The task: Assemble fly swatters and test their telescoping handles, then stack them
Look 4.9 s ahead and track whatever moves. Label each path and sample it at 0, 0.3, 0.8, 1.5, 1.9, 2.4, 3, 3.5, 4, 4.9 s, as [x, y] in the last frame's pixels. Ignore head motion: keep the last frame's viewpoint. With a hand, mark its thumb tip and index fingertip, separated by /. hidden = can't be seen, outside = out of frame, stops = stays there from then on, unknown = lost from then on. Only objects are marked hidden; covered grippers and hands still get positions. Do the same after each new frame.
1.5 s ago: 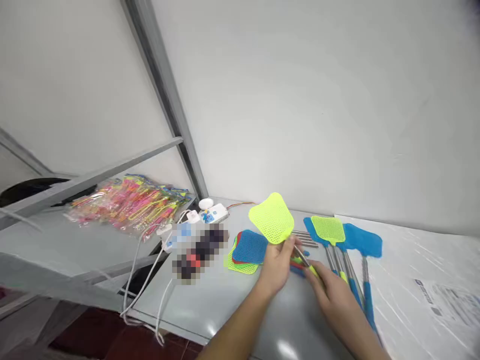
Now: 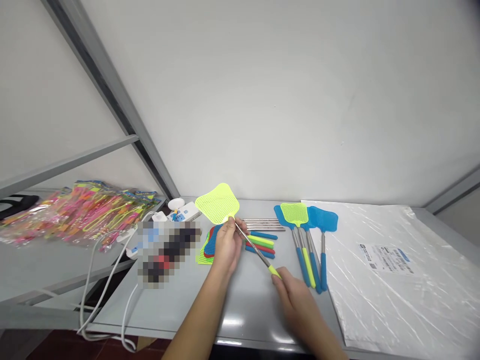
lime green fly swatter: [241, 232] [242, 225] [234, 219] [240, 226] [251, 226] [244, 231] [259, 235] [267, 244] [271, 241] [315, 234]
left hand: [234, 216]/[240, 223] [241, 221]/[248, 232] [240, 218]/[250, 230] [225, 207]/[235, 218] [245, 215]/[255, 226] [204, 203]/[214, 211] [202, 208]/[219, 204] [259, 225]/[268, 228] [255, 223]/[256, 220] [316, 234]/[312, 224]
right hand: [275, 277]/[275, 287] [280, 271]/[281, 283] [291, 274]/[294, 286] [310, 275]/[312, 285] [293, 257]/[294, 268] [323, 272]/[325, 276] [319, 279]/[314, 279] [305, 278]/[297, 283] [296, 277]/[285, 270] [317, 263]/[310, 282]

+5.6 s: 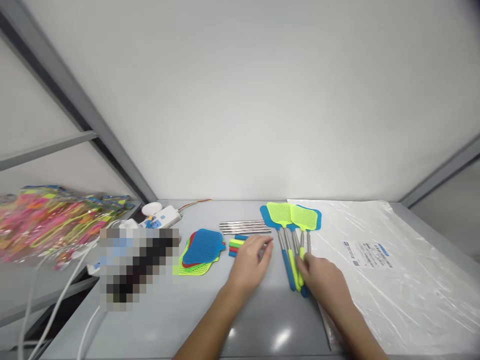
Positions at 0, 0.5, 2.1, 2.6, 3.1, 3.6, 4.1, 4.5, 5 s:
telescoping metal rod: hidden hidden hidden hidden [237, 226] [237, 226] [234, 229] [236, 209] [250, 230]
left hand: [275, 248]/[277, 242] [217, 302]/[219, 306] unknown
right hand: [300, 257]/[306, 273] [247, 255]/[257, 262] [244, 272]/[253, 282] [243, 272]/[252, 283] [250, 242]/[258, 250] [240, 225]/[241, 227] [236, 229]/[242, 229] [242, 213]/[244, 214] [252, 237]/[257, 243]

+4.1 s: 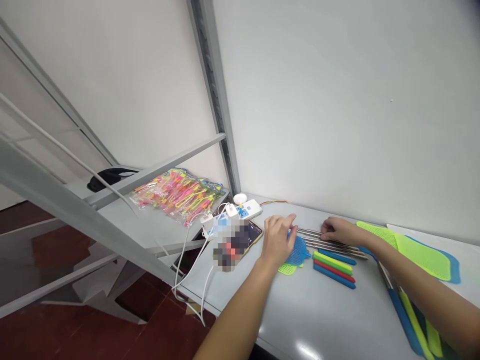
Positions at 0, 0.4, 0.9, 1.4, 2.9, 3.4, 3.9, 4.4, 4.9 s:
telescoping metal rod: [319, 233] [334, 213] [355, 242] [339, 280] [362, 214] [337, 220] [339, 245] [344, 253] [339, 262]
blue handle grip: [334, 277] [334, 277] [334, 277] [334, 277] [307, 247] [306, 248] [318, 262] [320, 277] hidden
left hand: [297, 230]/[300, 219] [308, 238]/[312, 236] [308, 238]/[312, 231] [308, 238]/[313, 230] [318, 249]/[322, 245] [316, 248]/[320, 246] [330, 263]/[334, 262] [346, 283]/[346, 278] [336, 281]/[340, 288]
right hand: [321, 234]/[326, 236] [341, 220]/[340, 221] [358, 250]/[362, 259] [346, 281]/[336, 273] [339, 207]/[344, 232] [319, 222]/[318, 234] [339, 211]/[337, 231] [341, 227]/[336, 249] [332, 239]/[333, 261]

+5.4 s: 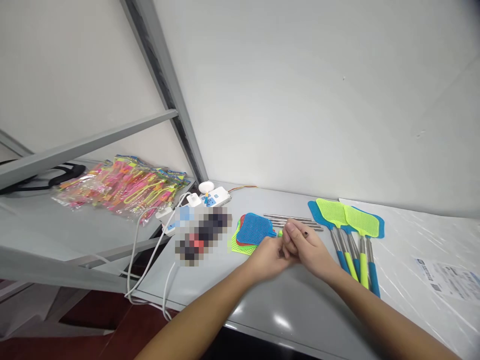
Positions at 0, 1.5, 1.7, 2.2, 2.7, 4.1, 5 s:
telescoping metal rod: [294, 242] [281, 222] [299, 239] [308, 243] [311, 242] [304, 248] [363, 334]
blue handle grip: hidden [270, 241] [282, 253] [285, 256] [285, 258] [265, 284] outside
blue mesh swatter head: [255, 229] [290, 205] [328, 209] [350, 214] [350, 216] [332, 218] [404, 278]
left hand: [300, 260]/[293, 262] [277, 237]/[280, 236] [295, 253]/[300, 245] [301, 257]/[306, 252] [300, 256]/[304, 250] [308, 252]/[308, 262] [390, 329]/[389, 349]
right hand: [287, 223]/[288, 243] [295, 200]/[293, 207] [336, 205]/[334, 217] [364, 220]/[352, 225] [362, 220]/[349, 221] [339, 223]/[339, 231] [381, 309]/[375, 309]

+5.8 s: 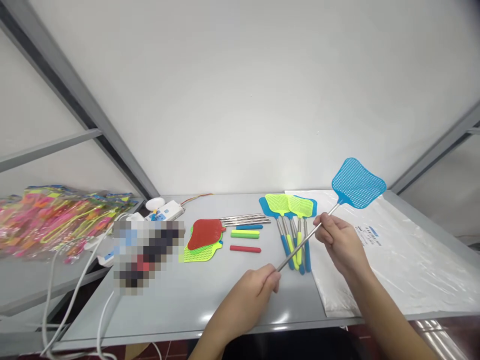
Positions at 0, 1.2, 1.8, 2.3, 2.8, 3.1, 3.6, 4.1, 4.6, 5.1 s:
telescoping metal rod: [304, 242] [324, 219] [327, 220] [327, 223] [318, 239] [316, 241] [284, 240] [276, 242] [277, 233] [297, 213]
blue handle grip: hidden hidden hidden [214, 264] [221, 264] [233, 264] [214, 260] [246, 260] [258, 257] [306, 234]
blue mesh swatter head: [358, 183] [430, 158] [430, 179] [421, 201] [411, 224] [409, 219] [374, 218] [318, 225] [316, 202] [284, 194]
left hand: [277, 271]/[275, 293] [256, 266]/[257, 285] [233, 266]/[230, 278] [210, 267]/[210, 266] [215, 266]/[219, 270] [225, 264]/[226, 273] [207, 263]/[208, 270] [235, 265]/[233, 282] [249, 259]/[254, 280] [242, 244]/[248, 245]
right hand: [314, 222]/[307, 230] [310, 227]/[301, 237] [321, 225]/[311, 233] [329, 220]/[320, 229] [297, 238]/[287, 238] [293, 235]/[276, 239] [340, 222]/[321, 216] [301, 231]/[282, 227] [274, 237]/[264, 231] [308, 231]/[309, 220]

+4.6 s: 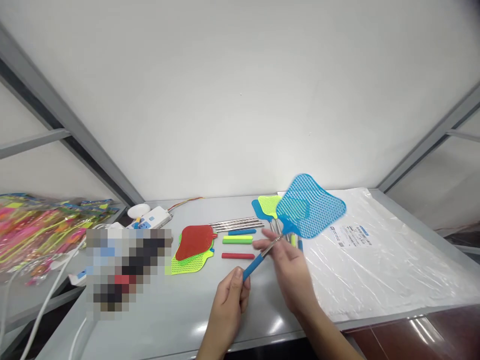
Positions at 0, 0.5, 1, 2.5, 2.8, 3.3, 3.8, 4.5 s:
telescoping metal rod: [271, 245] [291, 219] [282, 226] [287, 224] [287, 224] [287, 224] [287, 224] hidden
blue handle grip: [251, 268] [300, 240] [291, 246] [291, 245] [291, 245] [291, 245] hidden hidden
blue mesh swatter head: [310, 206] [278, 199] [275, 206] [280, 207] stops
left hand: [242, 269]/[248, 291] [235, 253]/[240, 254] [233, 259]/[239, 261] [297, 271]/[294, 249] [300, 270]/[295, 252] [299, 272]/[298, 261] [299, 273]/[299, 269] [233, 268]/[237, 262]
right hand: [268, 246]/[258, 239] [302, 236]/[302, 223] [292, 246]/[293, 239] [301, 251]/[289, 246] [300, 250]/[294, 253] [304, 246]/[295, 246] [288, 235]/[291, 236] [249, 225]/[252, 230]

